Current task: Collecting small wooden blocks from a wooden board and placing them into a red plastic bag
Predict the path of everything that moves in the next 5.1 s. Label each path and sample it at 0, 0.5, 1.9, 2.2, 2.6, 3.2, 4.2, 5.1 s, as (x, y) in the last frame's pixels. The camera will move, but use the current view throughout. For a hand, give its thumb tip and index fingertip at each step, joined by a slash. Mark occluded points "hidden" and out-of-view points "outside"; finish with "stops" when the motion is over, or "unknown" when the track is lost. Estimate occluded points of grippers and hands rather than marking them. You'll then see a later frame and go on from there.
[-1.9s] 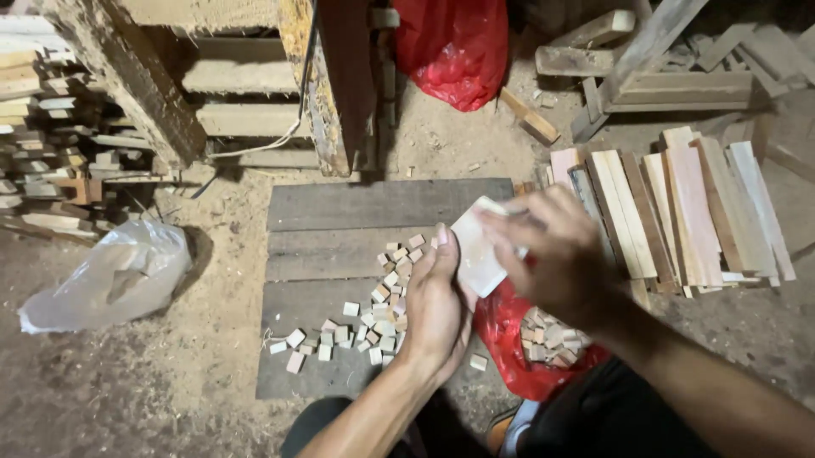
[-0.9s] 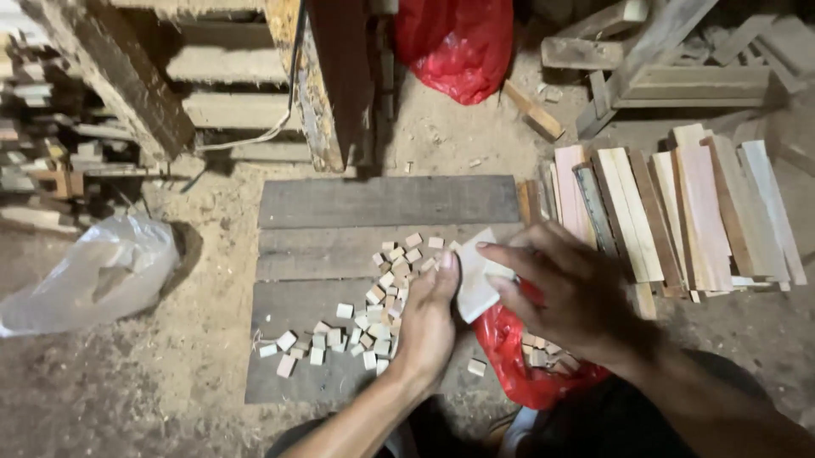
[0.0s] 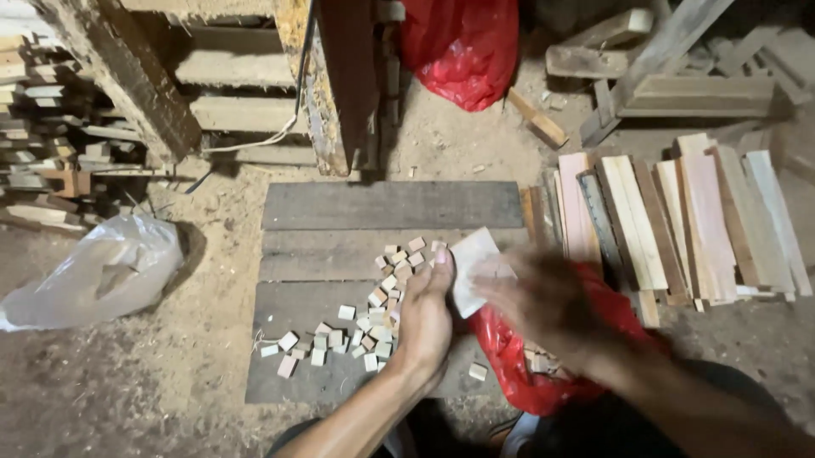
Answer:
pale square sanding pad: (478, 268) (475, 254) (478, 266) (476, 270) (477, 275) (472, 267) (475, 251) (472, 257)
small whitish wooden block: hidden hidden (507, 270) (490, 272) (501, 272) (501, 263) (496, 247) (486, 275)
left hand: (439, 255)/(474, 261) (438, 249)/(471, 249) (457, 247)/(485, 282) (446, 253)/(471, 286) (453, 254)/(484, 275) (449, 246)/(478, 279) (445, 237)/(472, 257) (449, 251)/(476, 288)
right hand: (491, 298)/(479, 285) (471, 289)/(471, 289) (489, 268)/(501, 261) (498, 282)/(487, 257) (501, 294)/(505, 256) (485, 264)/(490, 246) (505, 279)/(499, 256) (488, 279)/(483, 266)

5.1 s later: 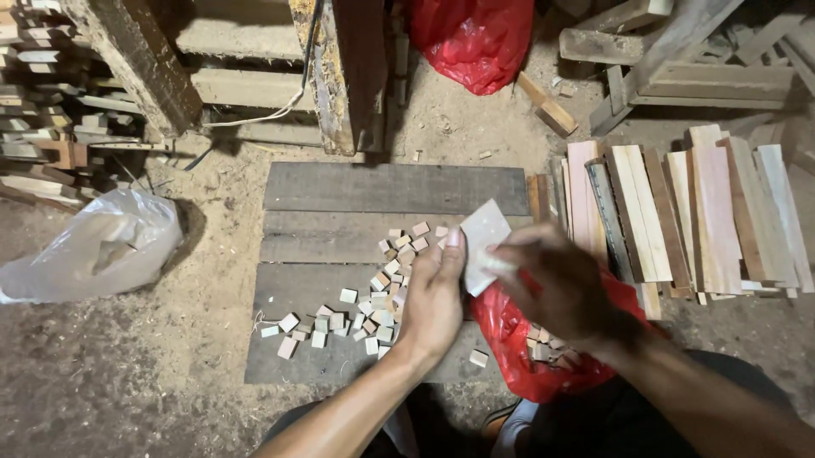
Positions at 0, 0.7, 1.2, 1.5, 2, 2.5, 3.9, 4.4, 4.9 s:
pale square sanding pad: (484, 244) (482, 255) (485, 256) (480, 245) (486, 257) (483, 255) (475, 262) (462, 237) (477, 239)
small whitish wooden block: (497, 263) (506, 250) (502, 242) (479, 259) (504, 244) (507, 258) (515, 221) hidden hidden
left hand: (460, 237)/(486, 275) (461, 235)/(487, 260) (460, 236)/(490, 264) (459, 231)/(480, 244) (462, 240)/(491, 276) (466, 240)/(501, 268) (444, 232)/(471, 263) (436, 220)/(465, 242) (454, 227)/(482, 243)
right hand: (498, 267)/(494, 254) (504, 254)/(500, 239) (508, 252)/(515, 233) (493, 270)/(502, 260) (499, 263)/(506, 254) (495, 269)/(503, 238) (507, 233)/(507, 209) (470, 251)/(469, 247) (440, 289)/(452, 262)

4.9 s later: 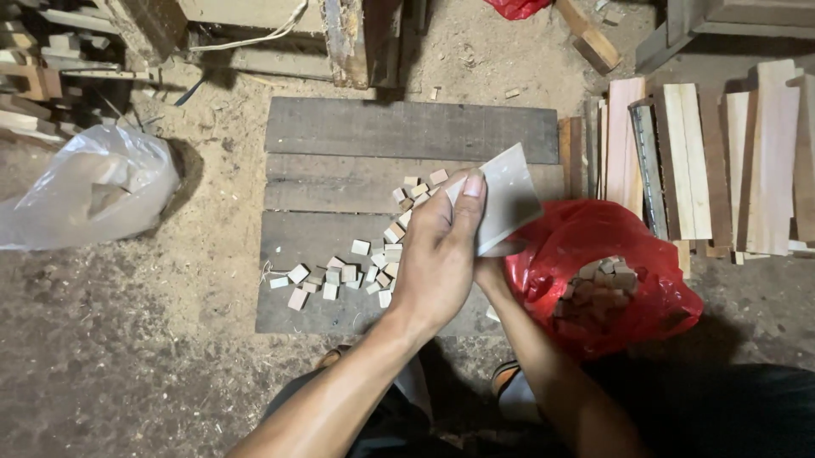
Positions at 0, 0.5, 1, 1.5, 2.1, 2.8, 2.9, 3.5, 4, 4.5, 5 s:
pale square sanding pad: (502, 198) (577, 200) (604, 207) (605, 204) (580, 206) (471, 212) (468, 234) (490, 237) (493, 224) (490, 232) (495, 241)
left hand: (475, 184)/(507, 203) (550, 181)/(570, 206) (594, 185)/(590, 196) (587, 183)/(594, 204) (556, 186)/(575, 194) (440, 225)/(474, 227) (431, 222)/(465, 241) (446, 236)/(486, 258) (453, 231)/(484, 249) stops
right hand: (448, 244)/(461, 215) (560, 254)/(558, 226) (593, 257)/(586, 247) (548, 259)/(557, 268) (616, 218)/(620, 185) (480, 218)/(461, 202) (477, 214)/(464, 196) (512, 275)/(495, 255) (500, 255)/(490, 246) (499, 243)/(488, 232) (512, 231)/(499, 220)

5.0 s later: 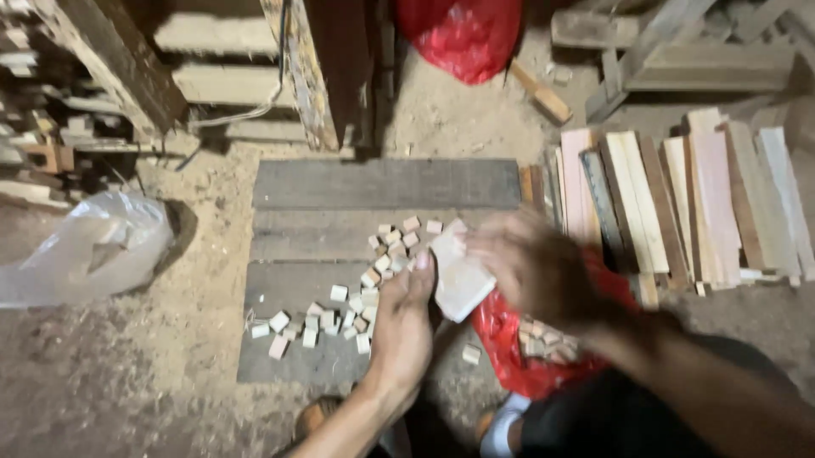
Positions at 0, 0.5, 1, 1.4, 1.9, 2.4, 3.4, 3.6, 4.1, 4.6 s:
pale square sanding pad: (460, 271) (463, 269) (461, 272) (460, 264) (457, 273) (463, 270) (462, 256) (455, 251) (458, 260) (467, 264)
small tan wooden block: hidden (456, 241) (468, 245) hidden hidden hidden hidden (475, 251) (460, 263) (472, 243)
left hand: (422, 266)/(452, 274) (426, 271)/(448, 276) (429, 266)/(455, 294) (427, 263)/(440, 307) (428, 262)/(439, 306) (426, 260)/(443, 294) (425, 253)/(453, 269) (439, 259)/(461, 244) (466, 303)/(470, 280) (469, 311)/(474, 287)
right hand: (473, 260)/(460, 250) (472, 260)/(465, 246) (470, 258)/(472, 248) (473, 284)/(451, 276) (467, 277)/(459, 269) (472, 252)/(466, 244) (494, 237)/(483, 225) (485, 260)/(473, 232) (479, 263)/(473, 251) (491, 258)/(477, 245)

